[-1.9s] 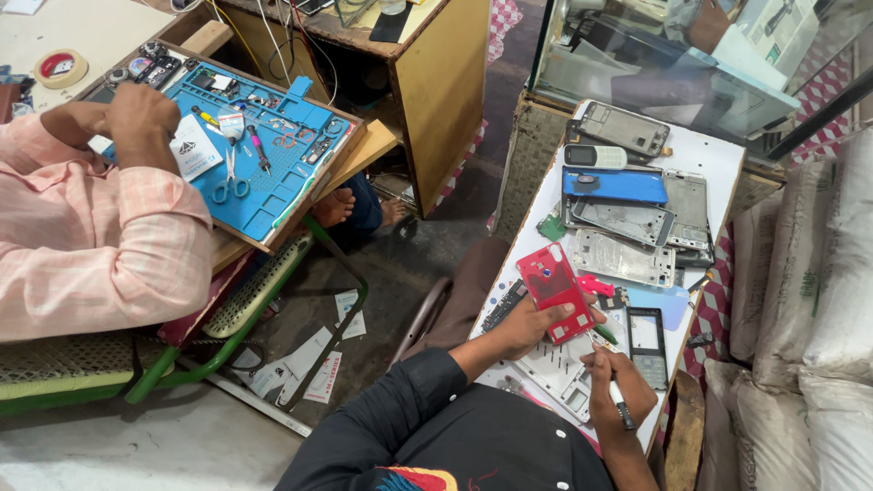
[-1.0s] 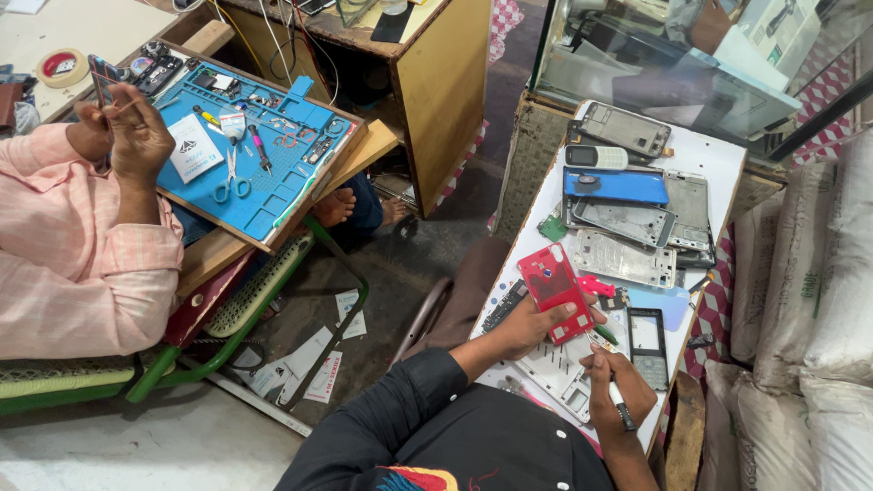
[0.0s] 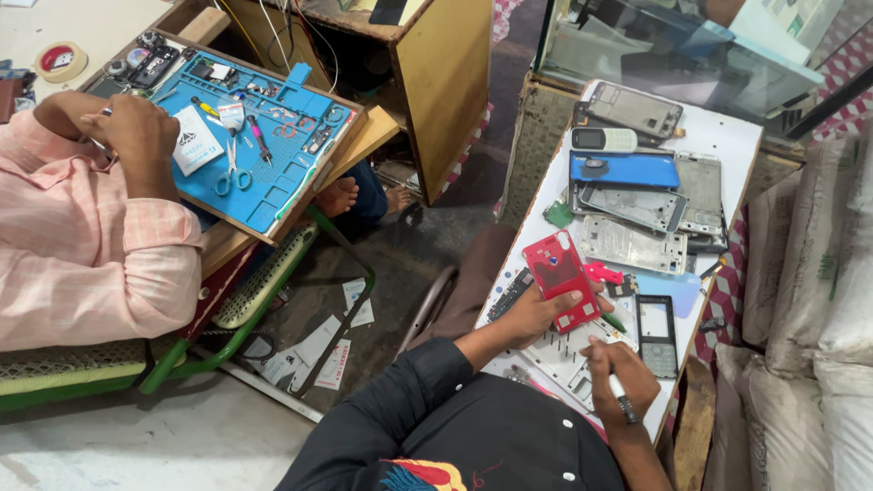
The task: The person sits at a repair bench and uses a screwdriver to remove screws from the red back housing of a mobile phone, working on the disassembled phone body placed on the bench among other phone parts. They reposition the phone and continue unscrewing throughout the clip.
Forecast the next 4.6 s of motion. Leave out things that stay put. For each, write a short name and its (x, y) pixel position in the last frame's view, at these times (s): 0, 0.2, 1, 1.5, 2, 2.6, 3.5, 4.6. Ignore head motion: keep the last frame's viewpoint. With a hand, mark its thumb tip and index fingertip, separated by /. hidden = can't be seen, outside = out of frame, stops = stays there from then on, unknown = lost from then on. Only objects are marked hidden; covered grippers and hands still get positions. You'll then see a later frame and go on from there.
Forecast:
red phone back cover: (562, 281) (560, 283) (552, 299) stops
white and black screwdriver: (612, 381) (609, 384) (614, 410) (614, 397) (610, 405) (622, 396) (617, 398) (607, 391)
left hand: (578, 292)/(598, 286) (575, 294)/(596, 289) (568, 312)/(592, 311) (568, 312)/(591, 312) (580, 311)/(602, 307) (583, 309)/(605, 304) (574, 311)/(594, 309) (571, 308)/(592, 309)
right hand: (601, 343)/(594, 340) (595, 348)/(591, 343) (595, 373)/(596, 365) (592, 370)/(591, 365) (591, 364)/(589, 375) (599, 366)/(598, 371) (591, 367)/(590, 362) (593, 363)/(587, 357)

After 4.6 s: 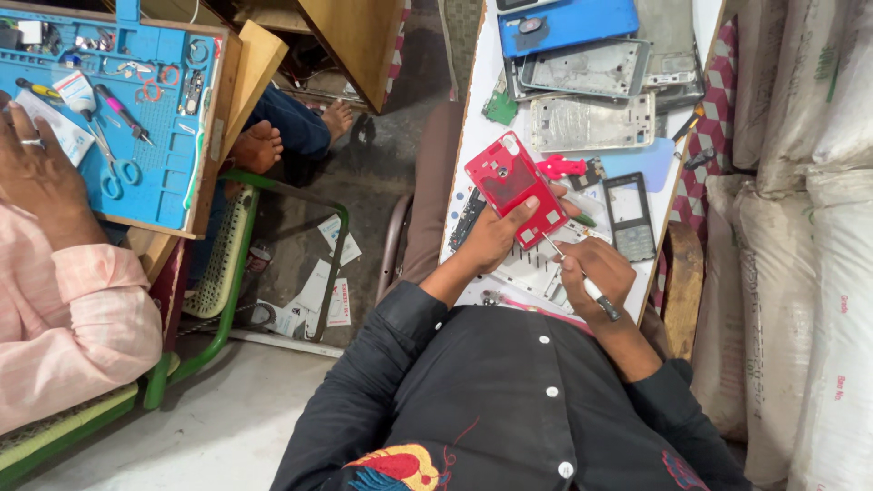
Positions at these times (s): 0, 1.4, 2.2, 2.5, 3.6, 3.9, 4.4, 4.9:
red phone back cover: (516, 190) (519, 185) (520, 194) (523, 195) (523, 185) (530, 188) (548, 197) (553, 197)
left hand: (533, 198)/(559, 190) (521, 190)/(559, 189) (513, 191)/(561, 197) (513, 195)/(556, 196) (532, 220)/(548, 224) (542, 223)/(563, 202) (550, 254)/(569, 228) (536, 218)/(565, 226)
right hand: (564, 255)/(557, 249) (572, 245)/(572, 237) (564, 256)/(568, 246) (569, 252)/(575, 239) (578, 249)/(584, 234) (572, 251)/(579, 235) (573, 252)/(580, 232) (566, 257)/(568, 245)

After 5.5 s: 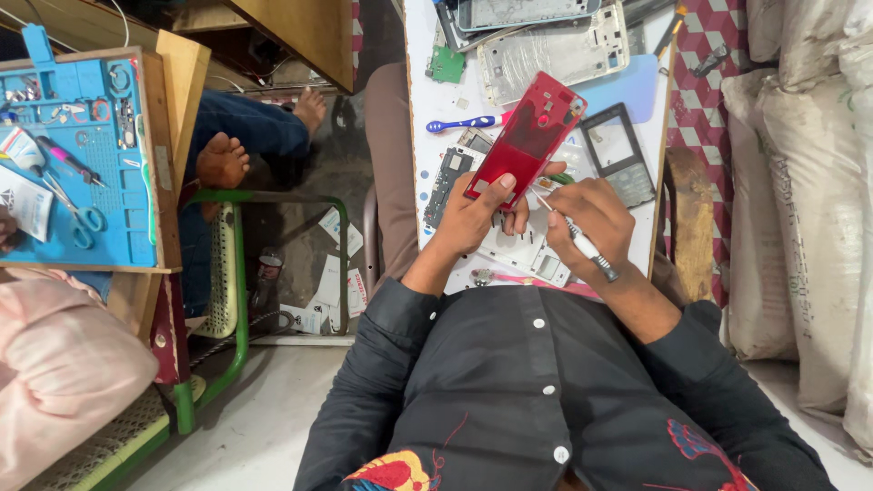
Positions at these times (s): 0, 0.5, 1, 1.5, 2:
left hand: (508, 172)/(542, 181) (508, 174)/(517, 201) (511, 176)/(515, 203) (512, 174)/(516, 200) (514, 177)/(525, 190)

